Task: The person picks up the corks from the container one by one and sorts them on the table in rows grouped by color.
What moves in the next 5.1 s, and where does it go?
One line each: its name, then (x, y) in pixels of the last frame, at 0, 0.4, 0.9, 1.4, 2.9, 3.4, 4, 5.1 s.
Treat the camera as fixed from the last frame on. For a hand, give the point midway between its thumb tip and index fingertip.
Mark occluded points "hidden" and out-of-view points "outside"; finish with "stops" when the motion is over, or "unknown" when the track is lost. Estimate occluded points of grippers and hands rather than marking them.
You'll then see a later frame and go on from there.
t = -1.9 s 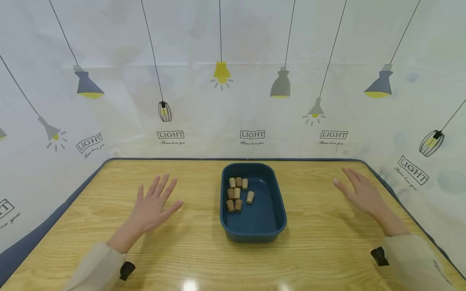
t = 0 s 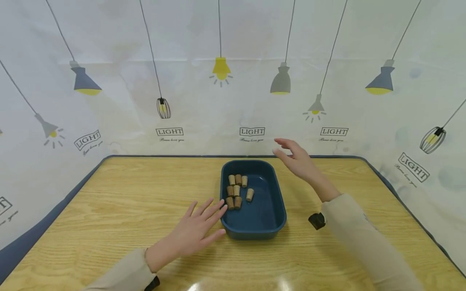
light tan cork: (245, 181) (245, 181) (245, 181) (245, 181) (245, 181) (245, 177) (249, 166) (285, 171)
right hand: (273, 145) (253, 147) (238, 153) (242, 165) (244, 178) (245, 175) (248, 164) (281, 170)

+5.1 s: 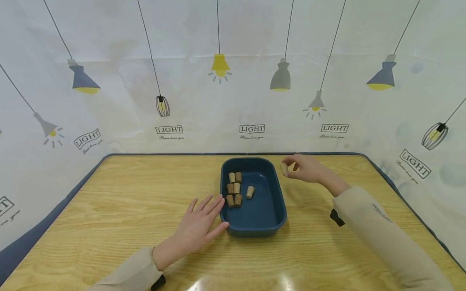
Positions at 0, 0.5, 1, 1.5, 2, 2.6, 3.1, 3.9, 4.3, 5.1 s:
light tan cork: (285, 169) (293, 178) (293, 184) stops
right hand: (281, 168) (290, 176) (291, 180) (291, 181) (291, 179) (280, 167) (257, 159) (240, 168) (244, 180) (248, 189)

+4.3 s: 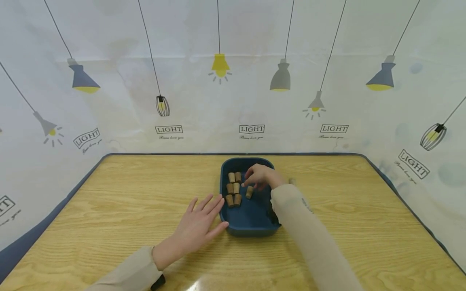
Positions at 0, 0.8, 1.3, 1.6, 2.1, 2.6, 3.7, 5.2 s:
light tan cork: (250, 192) (249, 193) (248, 189) (243, 183) (246, 171) (263, 172) (301, 181) hidden
right hand: (244, 179) (248, 189) (246, 187) (243, 180) (246, 170) (261, 169) (298, 178) unknown

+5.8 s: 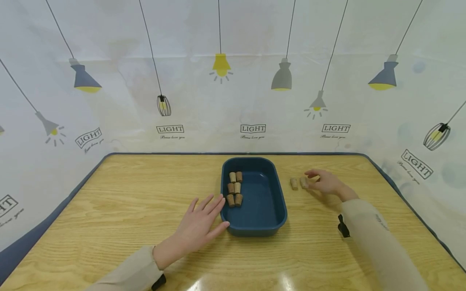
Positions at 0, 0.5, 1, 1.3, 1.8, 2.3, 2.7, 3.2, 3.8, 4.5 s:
right hand: (303, 177) (295, 163) (263, 151) (244, 154) (234, 166) (232, 172) (232, 174) (232, 176) (232, 177) (234, 171)

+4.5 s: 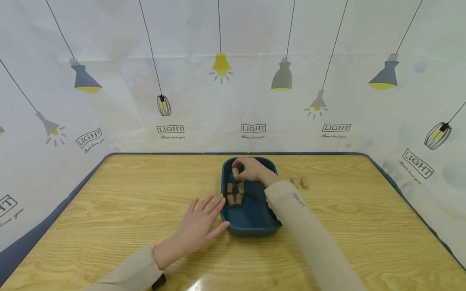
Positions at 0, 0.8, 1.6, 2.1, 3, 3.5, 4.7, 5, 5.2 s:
light tan cork: (236, 173) (255, 163) (294, 167) (311, 173) (317, 183) stops
right hand: (234, 170) (253, 162) (290, 165) (306, 171) (313, 179) (313, 178) (285, 153) (270, 151) (260, 152)

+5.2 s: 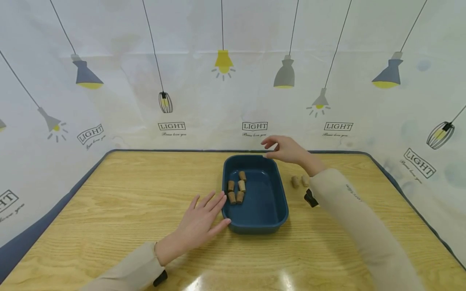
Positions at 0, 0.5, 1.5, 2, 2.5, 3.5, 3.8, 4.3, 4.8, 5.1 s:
light tan cork: (242, 185) (242, 185) (242, 185) (242, 186) (242, 186) (248, 168) (257, 164) (273, 163) (295, 163) (306, 165)
right hand: (261, 150) (238, 157) (236, 178) (240, 182) (241, 184) (246, 166) (254, 162) (270, 161) (291, 162) (302, 164)

